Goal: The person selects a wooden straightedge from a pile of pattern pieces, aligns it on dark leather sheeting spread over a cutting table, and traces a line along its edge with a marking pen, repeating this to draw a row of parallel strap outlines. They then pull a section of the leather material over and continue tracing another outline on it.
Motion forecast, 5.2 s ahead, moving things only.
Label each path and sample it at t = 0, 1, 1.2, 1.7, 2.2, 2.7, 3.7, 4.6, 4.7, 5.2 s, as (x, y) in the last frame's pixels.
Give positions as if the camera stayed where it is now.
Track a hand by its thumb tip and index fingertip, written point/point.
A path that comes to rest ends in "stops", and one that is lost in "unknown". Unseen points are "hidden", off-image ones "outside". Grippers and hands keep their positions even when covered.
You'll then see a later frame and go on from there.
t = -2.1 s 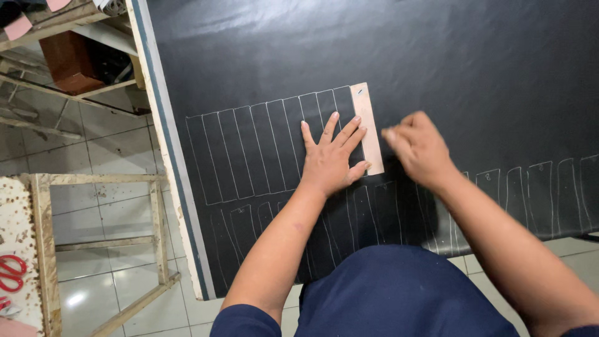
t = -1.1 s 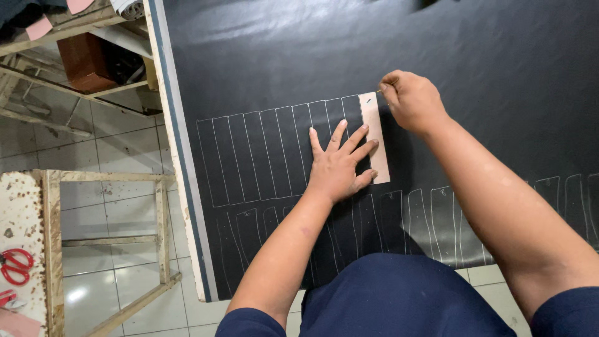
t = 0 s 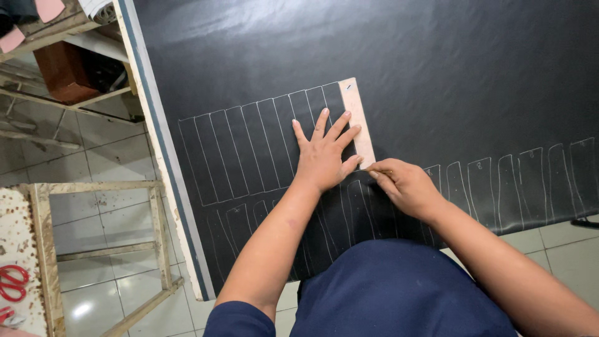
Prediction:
tan wooden straightedge: (358, 124) (372, 120) (373, 121) (373, 121) (375, 124) (374, 122) (370, 119) (383, 117) stops
yellow marking pen: (369, 169) (394, 154) (395, 155) (381, 117) (365, 76) (376, 76) (384, 163) hidden hidden hidden
left hand: (359, 160)/(357, 127) (374, 156)/(367, 120) (374, 156)/(368, 120) (375, 159)/(374, 129) (377, 160)/(377, 132) (377, 159)/(378, 131) (372, 155)/(374, 127) (383, 152)/(380, 118) stops
right hand: (375, 174)/(373, 168) (386, 165)/(389, 145) (385, 165)/(388, 145) (398, 106)/(395, 103) (369, 63)/(366, 67) (380, 71)/(381, 70) (387, 167)/(386, 162) (399, 160)/(399, 144) stops

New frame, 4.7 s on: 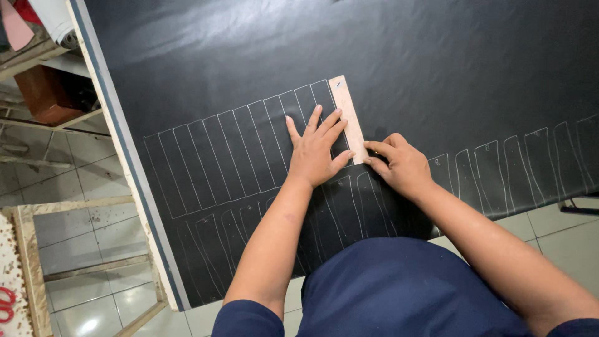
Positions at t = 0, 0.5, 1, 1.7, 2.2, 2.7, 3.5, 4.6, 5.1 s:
tan wooden straightedge: (349, 120) (349, 120) (350, 122) (352, 123) (351, 122) (350, 120) (365, 119) stops
yellow marking pen: hidden hidden hidden (340, 77) (355, 96) (377, 159) (393, 145) hidden (373, 91)
left hand: (351, 155)/(344, 121) (351, 154)/(345, 123) (352, 156)/(345, 123) (355, 158)/(347, 124) (355, 157)/(347, 123) (354, 154)/(345, 123) (367, 152)/(358, 117) (368, 154)/(357, 117) (369, 154)/(363, 121)
right hand: (367, 160)/(367, 145) (367, 161)/(367, 145) (372, 155)/(370, 143) (343, 67)/(342, 70) (356, 95)/(359, 91) (382, 162)/(380, 158) (388, 153)/(386, 139) (381, 159)/(380, 139) (378, 77)/(376, 79)

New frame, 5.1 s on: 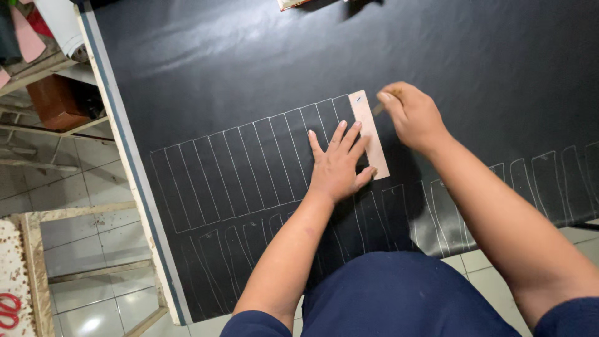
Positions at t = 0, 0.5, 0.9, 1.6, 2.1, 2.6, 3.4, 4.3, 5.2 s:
tan wooden straightedge: (369, 135) (370, 135) (370, 134) (369, 133) (368, 133) (382, 130) stops
yellow marking pen: (378, 109) (358, 91) (368, 87) (396, 176) (402, 169) (407, 163) (408, 165) (391, 100) (384, 83)
left hand: (374, 170)/(368, 137) (375, 173)/(372, 143) (374, 171)/(371, 142) (374, 170)/(371, 140) (373, 170)/(368, 136) (387, 166)/(379, 130) (387, 165)/(380, 129) (387, 167)/(383, 139) (388, 168)/(385, 140)
right hand: (384, 95)/(382, 96) (361, 81)/(361, 81) (370, 85)/(371, 82) (402, 178)/(400, 173) (403, 172)/(402, 171) (399, 173)/(401, 154) (398, 174)/(402, 154) (401, 91)/(398, 92) (386, 76)/(386, 75)

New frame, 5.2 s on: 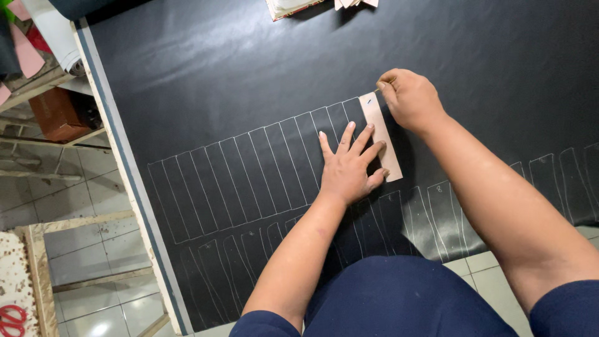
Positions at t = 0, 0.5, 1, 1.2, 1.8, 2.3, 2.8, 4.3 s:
yellow marking pen: (379, 89) (402, 160) (406, 177) (391, 181) (480, 149) (465, 150) (457, 152) outside
left hand: (386, 173)/(382, 145) (386, 172)/(381, 144) (385, 172)/(380, 143) (383, 171)/(380, 142) (380, 168)/(372, 134) (367, 165)/(356, 129) (360, 167)/(349, 131) (475, 242)/(493, 205)
right hand: (380, 82)/(380, 81) (407, 159)/(407, 154) (411, 178)/(410, 173) (397, 184)/(396, 179) (475, 152)/(481, 149) (461, 154)/(468, 149) (454, 158)/(460, 151) outside

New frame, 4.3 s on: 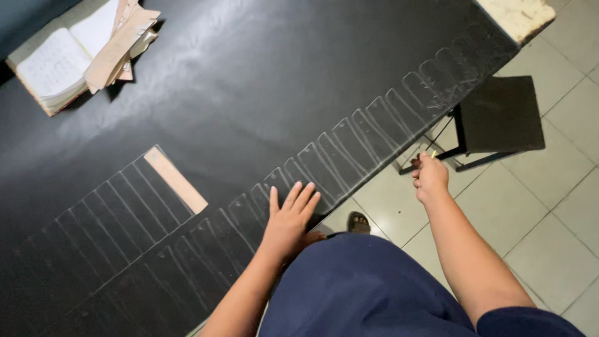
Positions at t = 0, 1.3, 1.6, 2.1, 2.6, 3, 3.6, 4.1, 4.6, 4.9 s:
yellow marking pen: (432, 154) hidden hidden hidden hidden hidden (322, 128) (153, 98) (329, 58) hidden
black leather sheet with teal backing: (234, 136) (235, 135) (231, 137) (236, 137) (247, 137) (225, 146) (234, 139) (237, 143) (234, 143) (227, 142)
left hand: (318, 231)/(314, 195) (316, 243)/(295, 225) (316, 244)/(294, 225) (313, 244)/(290, 226) (422, 193)/(379, 168) (269, 114)/(269, 131) (252, 162)/(234, 158) (238, 188)/(230, 190) (269, 205)/(237, 209) (254, 210)/(253, 197)
right hand: (422, 146)/(417, 151) (482, 70)/(481, 77) (456, 101)/(458, 104) (412, 173)/(421, 176) (412, 104)/(415, 113) (368, 105)/(362, 98) (309, 155)/(317, 154) (145, 121)/(152, 98) (326, 77)/(331, 57) (307, 111)/(297, 104)

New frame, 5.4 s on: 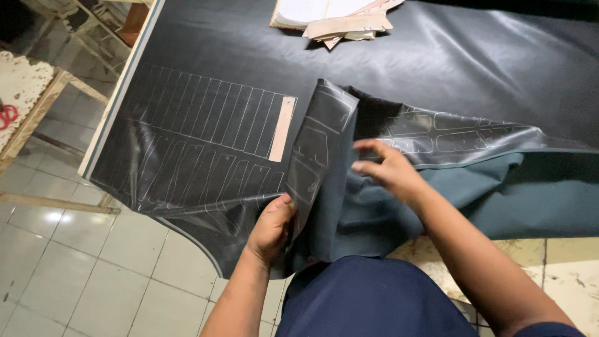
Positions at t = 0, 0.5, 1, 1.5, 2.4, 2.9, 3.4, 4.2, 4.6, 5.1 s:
black leather sheet with teal backing: (337, 136) (335, 136) (341, 135) (348, 138) (373, 148) (372, 157) (365, 152) (345, 140) stops
left hand: (296, 205)/(307, 199) (292, 181)/(295, 171) (276, 150)/(263, 138) (376, 199)/(369, 187) (333, 262)/(346, 233) outside/(329, 325) (281, 218)/(283, 197) (386, 215)/(377, 231) (378, 230)/(354, 223) (303, 198)/(300, 195)
right hand: (360, 169)/(358, 148) (452, 100)/(452, 83) (405, 241)/(397, 218) (509, 151)/(519, 135) (506, 213)/(513, 205) (491, 245)/(487, 225) (592, 216)/outside (451, 189)/(483, 178) (449, 181)/(455, 189) (454, 184)/(457, 190)

